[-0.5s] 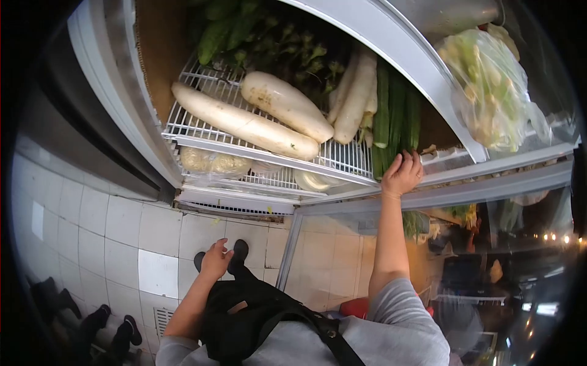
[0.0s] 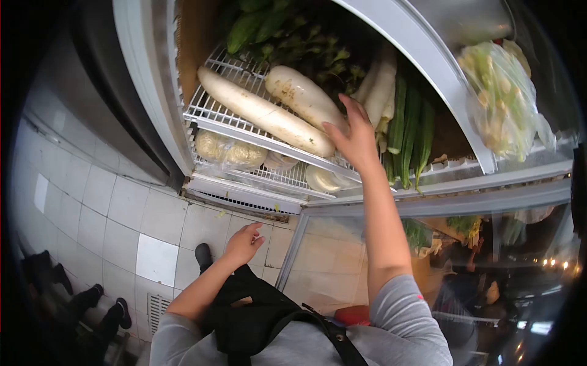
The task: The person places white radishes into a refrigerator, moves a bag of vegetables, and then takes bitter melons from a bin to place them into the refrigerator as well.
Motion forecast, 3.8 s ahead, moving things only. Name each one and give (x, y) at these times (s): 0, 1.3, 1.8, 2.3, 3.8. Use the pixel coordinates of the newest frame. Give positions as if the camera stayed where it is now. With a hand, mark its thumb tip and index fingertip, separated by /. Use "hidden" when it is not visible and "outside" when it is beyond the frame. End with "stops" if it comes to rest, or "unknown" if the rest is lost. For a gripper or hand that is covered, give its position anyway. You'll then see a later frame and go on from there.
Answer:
short thick white radish: (305, 100) (403, 83) (396, 75) (390, 61) hidden
left hand: (262, 240)/(259, 225) (377, 114)/(374, 88) (387, 97)/(377, 70) (329, 93)/(319, 74) (282, 118)/(278, 106)
right hand: (329, 124)/(344, 96) (407, 75)/(421, 73) (403, 70)/(410, 66) (334, 115)/(331, 99) (379, 51)/(385, 40)

